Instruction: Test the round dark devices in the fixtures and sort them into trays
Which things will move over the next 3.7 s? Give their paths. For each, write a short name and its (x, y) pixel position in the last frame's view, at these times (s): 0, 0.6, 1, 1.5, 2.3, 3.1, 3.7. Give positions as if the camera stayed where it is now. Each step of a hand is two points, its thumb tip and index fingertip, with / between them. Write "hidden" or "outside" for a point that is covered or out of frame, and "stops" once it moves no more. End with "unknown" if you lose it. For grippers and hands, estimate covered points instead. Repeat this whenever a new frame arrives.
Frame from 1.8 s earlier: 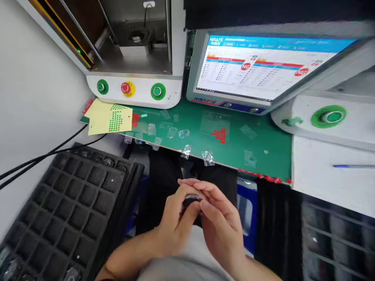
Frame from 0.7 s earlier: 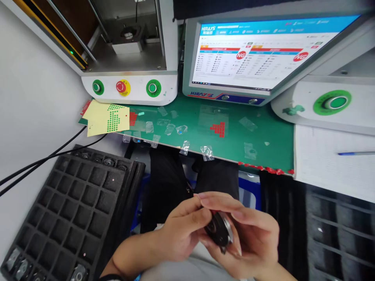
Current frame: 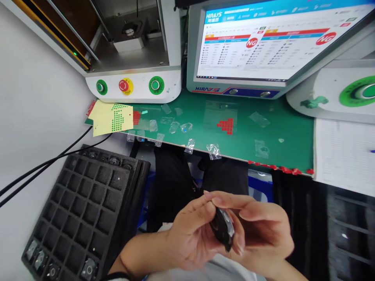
round dark watch device: (223, 227) (232, 191) (259, 118) hidden hidden (257, 125) (257, 125)
small red sticker: hidden hidden hidden hidden (227, 117) (220, 165) (219, 191)
left hand: (215, 198)/(228, 231) (219, 176)/(235, 195) (202, 172)/(199, 179) (202, 169)/(200, 178) (198, 177)/(198, 185) (196, 181)/(200, 175) (207, 211)/(219, 197)
right hand: (214, 250)/(244, 218) (229, 212)/(254, 194) (251, 127)/(258, 121) (230, 117)/(227, 120) (227, 118)/(230, 117) (220, 157)/(222, 165) (219, 191)/(228, 191)

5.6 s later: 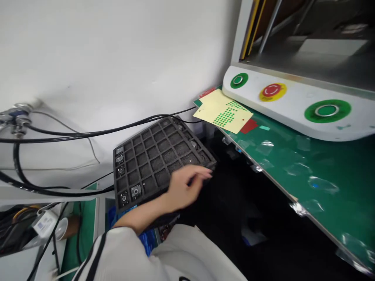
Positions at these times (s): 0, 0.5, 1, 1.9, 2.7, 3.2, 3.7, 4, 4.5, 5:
round dark watch device: (121, 170) (121, 169) (165, 170) hidden hidden hidden outside hidden hidden hidden
left hand: (201, 171)/(208, 175) (126, 169)/(124, 168) (169, 171)/(163, 158) outside outside unknown

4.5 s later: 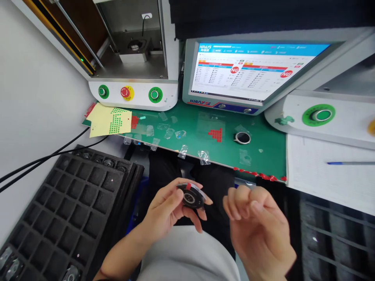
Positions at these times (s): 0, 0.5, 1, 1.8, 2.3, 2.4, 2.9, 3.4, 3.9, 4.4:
round dark watch device: (243, 137) (243, 137) (243, 137) (243, 137) (243, 137) (243, 137) (243, 137) (243, 137) (243, 137) (238, 130)
round dark watch device: (191, 196) (193, 210) (207, 218) (210, 230) (216, 240) (216, 243) (218, 245) (205, 232) (225, 191) (264, 189)
small red sticker: (188, 187) hidden hidden (197, 211) hidden hidden hidden hidden hidden hidden
left hand: (186, 194)/(202, 189) (196, 204)/(201, 211) (206, 226)/(217, 213) (196, 206)/(210, 217) (193, 207)/(216, 249) (194, 206)/(214, 247) (199, 210)/(214, 225) (198, 200)/(207, 225) (227, 166)/(231, 177) (246, 133)/(251, 128)
right hand: (255, 198)/(256, 218) (230, 215)/(234, 214) (210, 213)/(203, 202) (193, 241)/(216, 216) (201, 260)/(228, 215) (201, 265)/(225, 226) (197, 251)/(234, 243) (196, 247)/(221, 225) (240, 198)/(273, 196) (323, 202)/(337, 198)

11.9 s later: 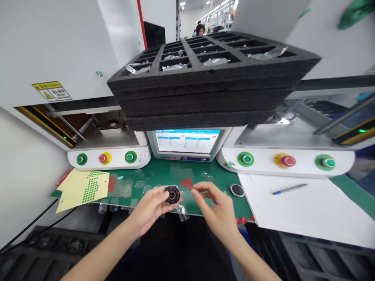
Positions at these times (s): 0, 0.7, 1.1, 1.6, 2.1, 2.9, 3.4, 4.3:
round dark watch device: (172, 194) outside outside outside outside (189, 256) (167, 234) (169, 242)
small red sticker: (192, 188) hidden hidden hidden hidden (209, 279) hidden hidden
left hand: (173, 189)/(178, 190) outside/(221, 277) outside outside/(222, 275) outside/(223, 280) (184, 261)/(194, 246) (167, 234)/(166, 225) (171, 229)/(174, 230)
right hand: (192, 187)/(192, 192) (226, 279)/outside outside outside outside (220, 280)/outside (194, 236)/(199, 236) (190, 218)/(186, 230)

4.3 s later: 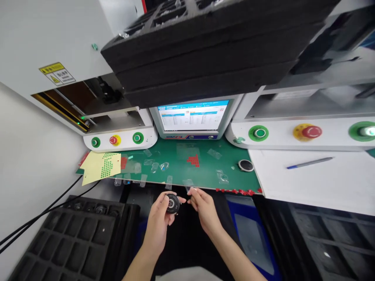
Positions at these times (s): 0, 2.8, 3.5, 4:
round dark watch device: (172, 204) hidden (236, 179) (191, 213)
left hand: (173, 194)/(177, 196) (283, 186)/(291, 186) (244, 169)/(248, 182) (191, 214)/(196, 208)
right hand: (192, 187)/(190, 198) (209, 194)/(203, 198) (259, 231)/(237, 215) (202, 219)/(201, 219)

